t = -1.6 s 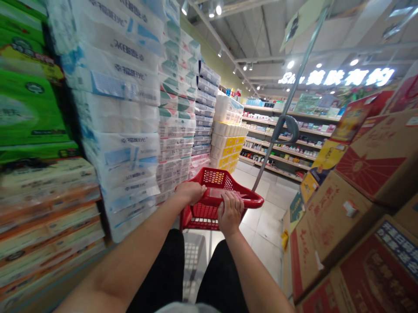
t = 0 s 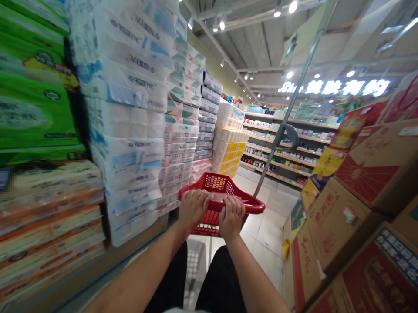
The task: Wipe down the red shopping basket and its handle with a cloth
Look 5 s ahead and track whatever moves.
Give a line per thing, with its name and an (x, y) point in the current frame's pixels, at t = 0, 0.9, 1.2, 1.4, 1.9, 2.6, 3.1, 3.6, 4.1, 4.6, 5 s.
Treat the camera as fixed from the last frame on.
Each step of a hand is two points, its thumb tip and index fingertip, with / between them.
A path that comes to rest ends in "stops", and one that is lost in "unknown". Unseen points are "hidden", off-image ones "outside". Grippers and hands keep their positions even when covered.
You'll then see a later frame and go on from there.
left hand: (210, 199)/(209, 196) (208, 199)/(209, 196) (207, 197)/(207, 197) (207, 198)/(206, 197) (210, 193)/(205, 197) (200, 193)/(200, 191) (208, 192)/(202, 198) (208, 192)/(202, 197) stops

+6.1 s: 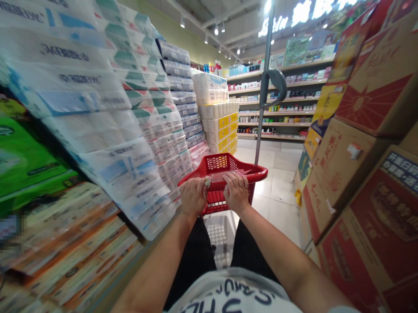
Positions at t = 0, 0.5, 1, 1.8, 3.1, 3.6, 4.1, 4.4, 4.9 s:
small whitish cloth: (207, 182) (207, 180) (207, 179) hidden (205, 180) (209, 182) (206, 183) (206, 179) (211, 172)
right hand: (227, 186)/(224, 176) (227, 187)/(223, 176) (227, 187)/(223, 176) (231, 188)/(225, 178) (236, 196)/(228, 180) stops

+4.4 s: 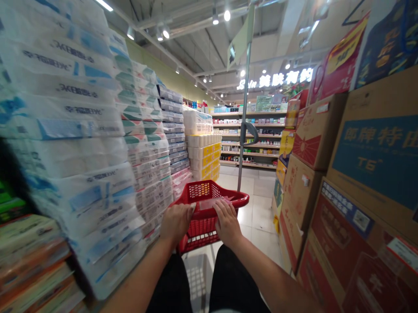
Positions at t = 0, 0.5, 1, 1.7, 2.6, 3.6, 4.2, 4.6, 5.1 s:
small whitish cloth: (193, 205) (198, 198) (204, 190) (207, 211) (201, 210) (203, 207) (211, 209) (215, 207) (220, 211)
right hand: (221, 220)/(213, 204) (220, 220)/(214, 205) (206, 198)/(208, 184) (200, 199)/(204, 205) (200, 205)/(200, 203) (205, 203)/(204, 202) (215, 204)/(213, 197) (218, 202)/(218, 201) (220, 197)/(223, 204)

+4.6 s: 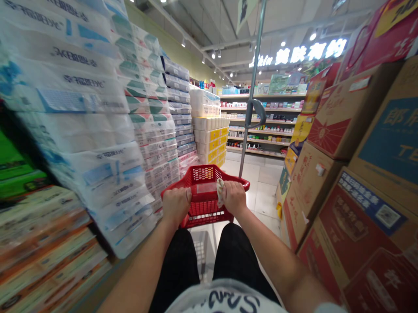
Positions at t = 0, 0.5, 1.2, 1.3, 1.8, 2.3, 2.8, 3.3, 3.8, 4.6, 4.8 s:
small whitish cloth: (221, 190) (225, 194) (228, 192) (227, 191) (230, 193) (230, 196) (235, 194) (237, 191) (240, 187) (235, 195) (231, 192)
left hand: (191, 191)/(187, 197) (191, 191)/(187, 198) (191, 191)/(187, 198) (191, 191)/(187, 198) (204, 185)/(202, 178) (217, 187)/(216, 183) (215, 188)/(214, 184) stops
right hand: (224, 186)/(224, 185) (226, 181)/(228, 188) (230, 184)/(230, 187) (232, 184)/(231, 186) (230, 183)/(232, 187) (228, 185)/(231, 191) (232, 183)/(235, 191) (238, 181)/(239, 190) (242, 177)/(240, 185) (229, 190)/(234, 192) (234, 185)/(234, 191)

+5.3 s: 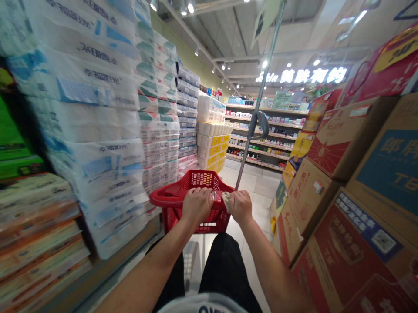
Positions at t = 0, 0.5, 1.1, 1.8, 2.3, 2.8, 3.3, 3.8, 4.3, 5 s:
small whitish cloth: (226, 200) (224, 200) (225, 203) (223, 203) (224, 197) (221, 196) (217, 196) (215, 195) (214, 195) (211, 195)
left hand: (213, 195)/(214, 191) (214, 194)/(214, 191) (216, 193)/(216, 189) (218, 193)/(218, 190) (196, 194)/(193, 189) (199, 193)/(195, 187) stops
right hand: (231, 195)/(231, 200) (228, 195)/(227, 197) (225, 197)/(227, 201) (225, 196)/(226, 199) (227, 198)/(226, 193) unknown

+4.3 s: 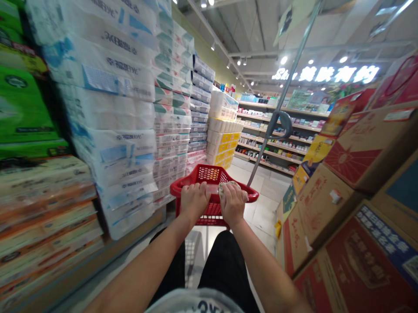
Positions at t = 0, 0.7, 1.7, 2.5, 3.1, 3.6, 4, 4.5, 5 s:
small whitish cloth: (222, 192) (218, 192) (218, 190) (215, 190) (215, 192) (230, 188) (226, 187) (222, 183) (218, 186)
left hand: (209, 189)/(206, 184) (209, 190)/(206, 183) (209, 189)/(206, 184) (210, 189)/(206, 185) (209, 189)/(207, 185) (197, 188)/(194, 193) (200, 190)/(197, 194) (198, 190)/(198, 191) (197, 196)/(206, 186)
right hand: (224, 193)/(223, 184) (218, 197)/(218, 186) (217, 186)/(217, 186) (215, 187)/(214, 185) (212, 189)/(212, 187) (211, 191)/(210, 185) (209, 193)/(207, 188) (202, 190)/(201, 191) (205, 199)/(199, 192)

